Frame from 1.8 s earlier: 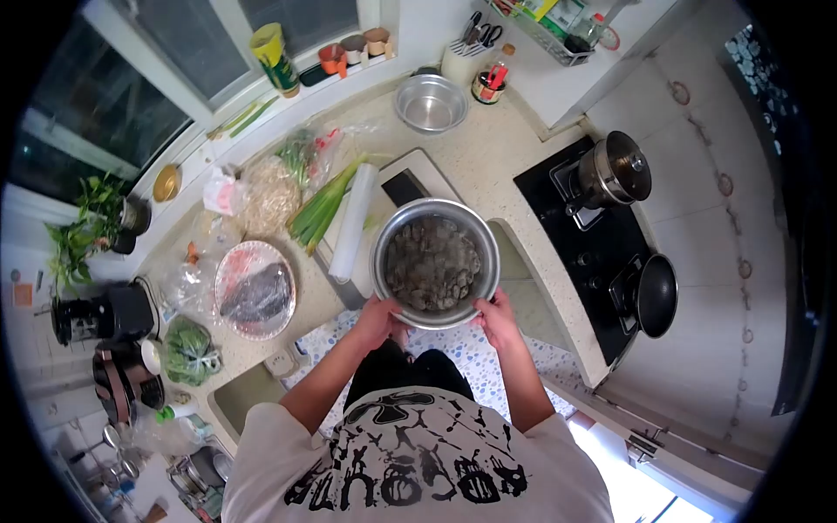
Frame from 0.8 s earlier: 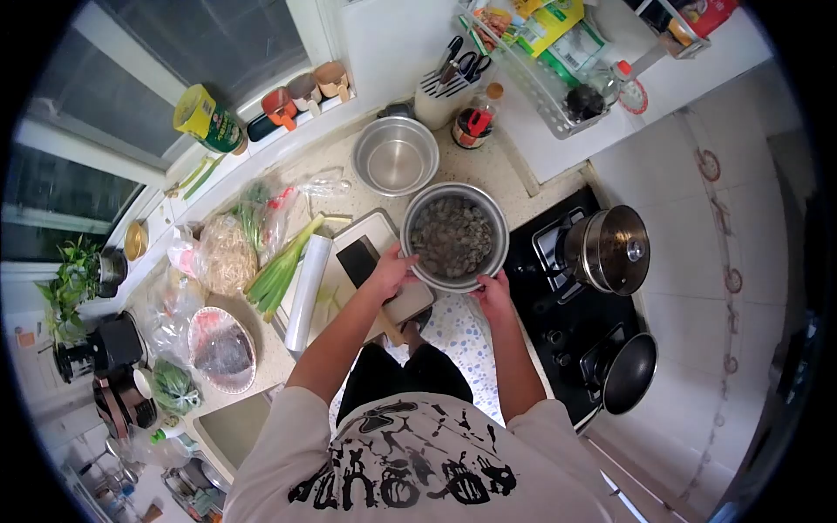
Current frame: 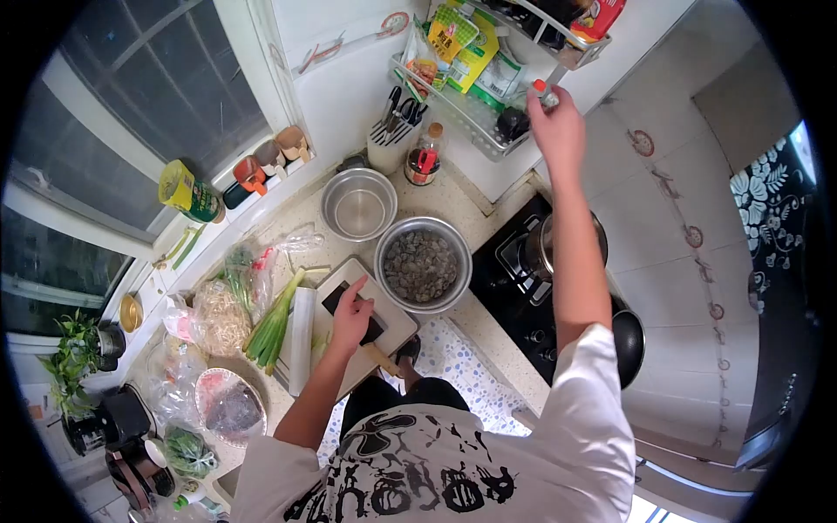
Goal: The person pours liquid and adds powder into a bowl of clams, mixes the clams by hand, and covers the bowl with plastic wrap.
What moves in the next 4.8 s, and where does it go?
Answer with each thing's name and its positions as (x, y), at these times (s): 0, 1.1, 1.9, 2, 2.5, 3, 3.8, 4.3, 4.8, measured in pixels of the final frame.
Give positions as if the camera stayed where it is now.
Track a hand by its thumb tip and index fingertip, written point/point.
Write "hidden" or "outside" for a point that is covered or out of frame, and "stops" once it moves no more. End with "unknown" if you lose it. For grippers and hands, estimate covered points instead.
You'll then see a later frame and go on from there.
clear glass oil bottle: (523, 115) (419, 280) (400, 267) (403, 266) (415, 252) (384, 253) (416, 284) (394, 248) (387, 277)
small red bottle cap: (539, 86) hidden (493, 299) (493, 309) (498, 326) (492, 322) (497, 326) (501, 329) (490, 316)
left hand: (369, 303)/(363, 279) (429, 305)/(417, 267) (400, 292)/(396, 259) (403, 292)/(398, 261) (415, 280)/(408, 251) (384, 279)/(374, 254) (411, 305)/(408, 281) (399, 274)/(388, 251) (382, 300)/(374, 278)
right hand: (529, 96)/(551, 91) (447, 272)/(466, 277) (495, 307)/(500, 297) (495, 317)/(500, 307) (501, 335)/(506, 326) (496, 330)/(501, 322) (500, 334)/(505, 327) (503, 336)/(509, 329) (495, 323)/(498, 314)

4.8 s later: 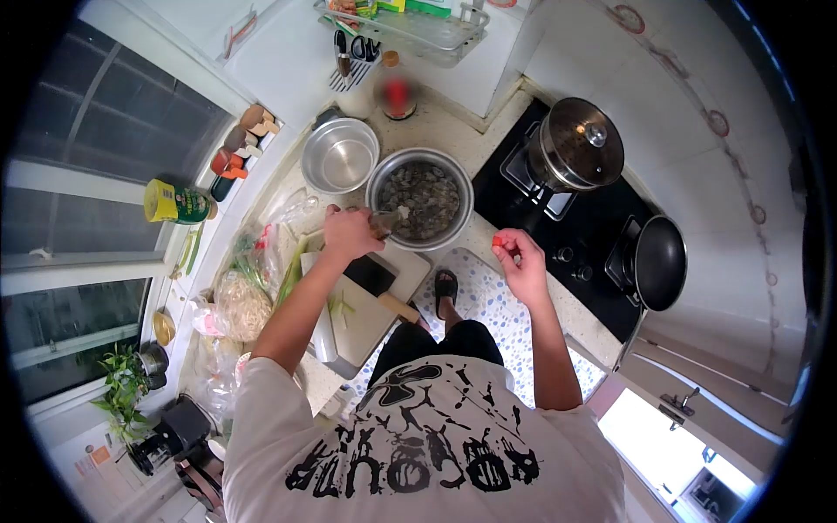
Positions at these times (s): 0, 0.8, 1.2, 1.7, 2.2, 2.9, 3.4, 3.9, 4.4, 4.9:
clear glass oil bottle: (386, 221) (367, 180) (399, 207) (400, 239) (368, 275) (406, 235) (396, 213) (403, 231) (392, 185) outside
small red bottle cap: (497, 241) (503, 180) (422, 192) hidden hidden hidden (419, 179) (441, 218) (427, 146) outside
left hand: (376, 246)/(364, 226) (387, 200)/(362, 156) (416, 231)/(398, 183) (399, 283)/(415, 231) (332, 284)/(404, 277) (413, 276)/(406, 213) (415, 252)/(395, 190) (414, 268)/(402, 207) (424, 211)/(392, 151) (325, 170)/(297, 143)
right hand: (497, 248)/(499, 237) (504, 195)/(505, 173) (438, 198)/(422, 186) (436, 217)/(418, 217) (425, 246)/(400, 251) (425, 207)/(455, 208) (442, 190)/(416, 176) (426, 210)/(436, 196) (412, 182)/(409, 148) outside

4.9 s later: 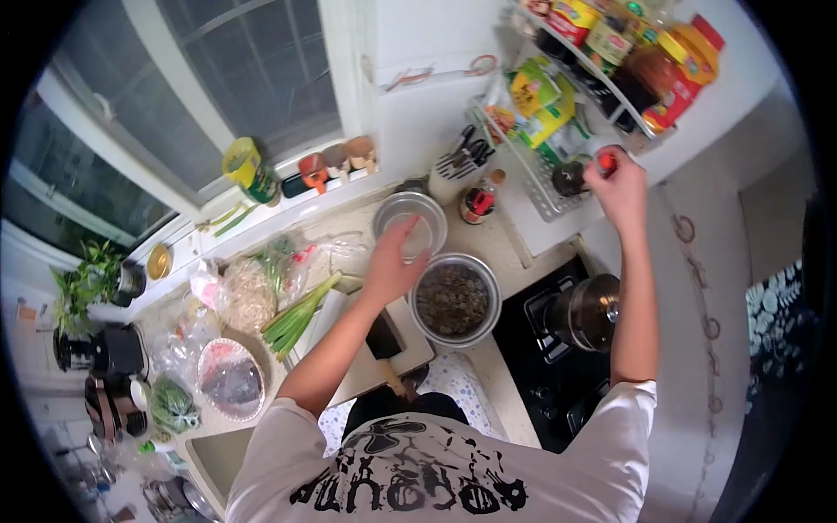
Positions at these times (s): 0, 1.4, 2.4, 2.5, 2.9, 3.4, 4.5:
clear glass oil bottle: (578, 174) hidden hidden hidden hidden hidden (559, 170)
left hand: (426, 253)/(415, 216) (268, 479)/(264, 470) outside outside outside outside (222, 418)/(218, 415)
right hand: (590, 165)/(603, 161) (280, 434)/(280, 434) outside outside outside outside (325, 421)/(321, 419)

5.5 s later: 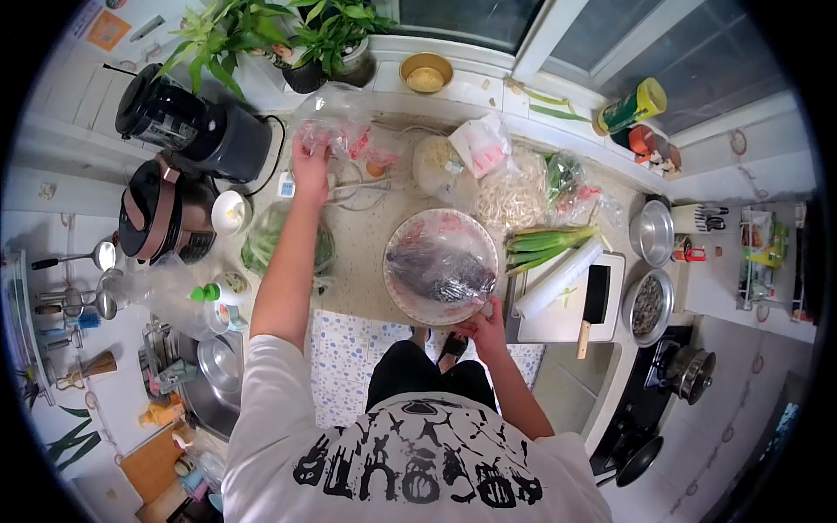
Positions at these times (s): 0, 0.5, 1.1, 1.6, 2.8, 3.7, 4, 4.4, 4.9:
wrapped plate with fish: (441, 267) (417, 259) (409, 254) stops
clear plastic bag with red print: (336, 128) (338, 124) (365, 165) stops
dark green lidded seasoning cup: hidden (659, 201) (659, 201) (659, 201) (659, 201) (660, 212) (677, 260) (656, 329) (656, 330)
left hand: (323, 135)/(314, 123) (331, 152)/(311, 149) (498, 286)/(502, 251) (566, 305)/(572, 273) (570, 293)/(579, 260) (582, 312)/(587, 283) (617, 310)/(618, 290) (656, 322)/(647, 326) (646, 340)/(640, 340)
right hand: (473, 310)/(483, 294) (436, 322)/(437, 307) (538, 342)/(536, 329) (624, 354)/(618, 349) (663, 236)/(664, 234) (660, 222)/(673, 209) (679, 271)/(697, 251) (662, 348)/(683, 317) (668, 356)/(675, 348)

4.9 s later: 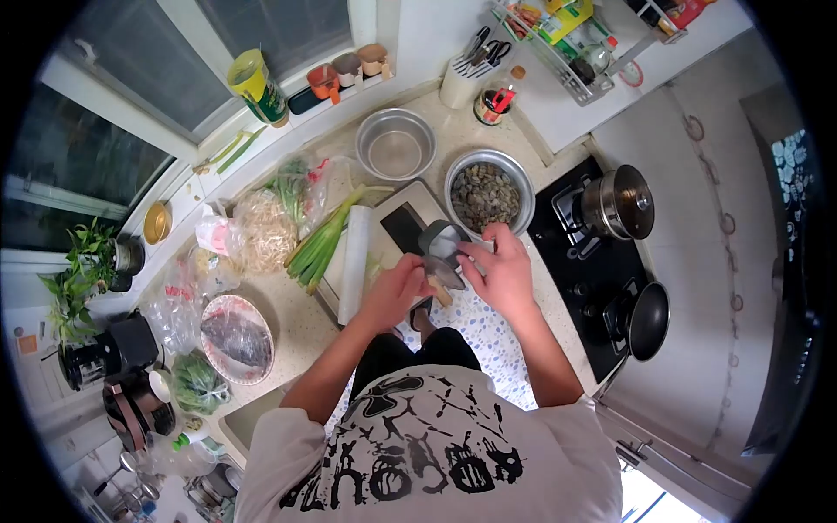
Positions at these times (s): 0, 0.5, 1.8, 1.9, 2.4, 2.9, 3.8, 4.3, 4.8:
dark green lidded seasoning cup: (441, 242) (442, 248) (451, 239) (445, 235) (417, 229) (413, 229) (410, 232) (399, 229) (395, 229)
small white spoon: hidden (455, 257) (483, 245) (494, 233) (524, 199) (521, 181) (521, 204) (504, 187) (522, 198)
left hand: (419, 270)/(424, 271) (425, 279)/(426, 276) (427, 261)/(436, 262) (423, 258)/(431, 259) (399, 252)/(409, 256) (394, 255)/(402, 257) (392, 258)/(402, 260) (382, 256)/(391, 257) (380, 257)/(390, 257)
right hand: (468, 263)/(468, 247) (470, 261)/(472, 255) (505, 251)/(505, 251) (514, 242)/(513, 241) (533, 207)/(534, 208) (531, 190)/(531, 191) (532, 212)/(532, 213) (518, 196)/(517, 196) (533, 202)/(536, 204)

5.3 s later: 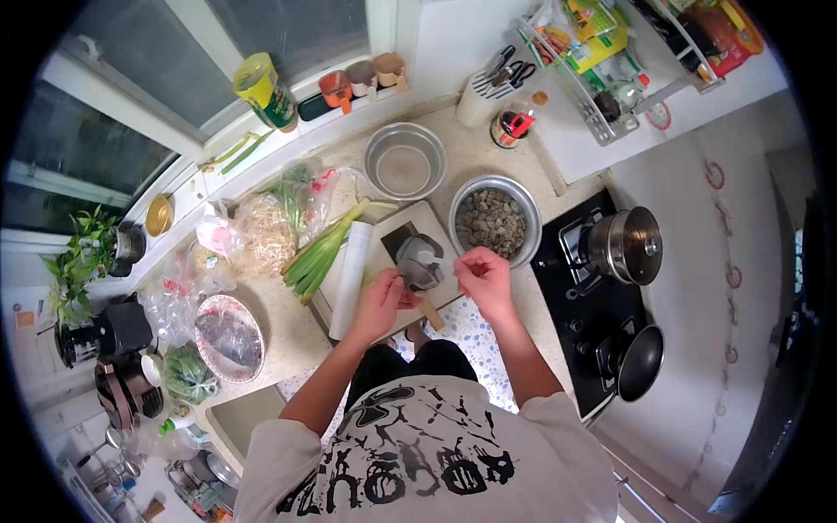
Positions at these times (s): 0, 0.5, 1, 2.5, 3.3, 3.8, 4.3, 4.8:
dark green lidded seasoning cup: (418, 258) (369, 188) (311, 103) stops
left hand: (397, 279)/(405, 280) (351, 212)/(369, 224) (302, 107)/(321, 112) (465, 250)/(450, 236) stops
right hand: (457, 266)/(459, 265) (475, 233)/(482, 217) (508, 267)/(515, 254) (472, 244)/(463, 221) (479, 259)/(484, 229) (480, 232)/(482, 201) (485, 259)/(484, 230) (480, 234)/(484, 197)

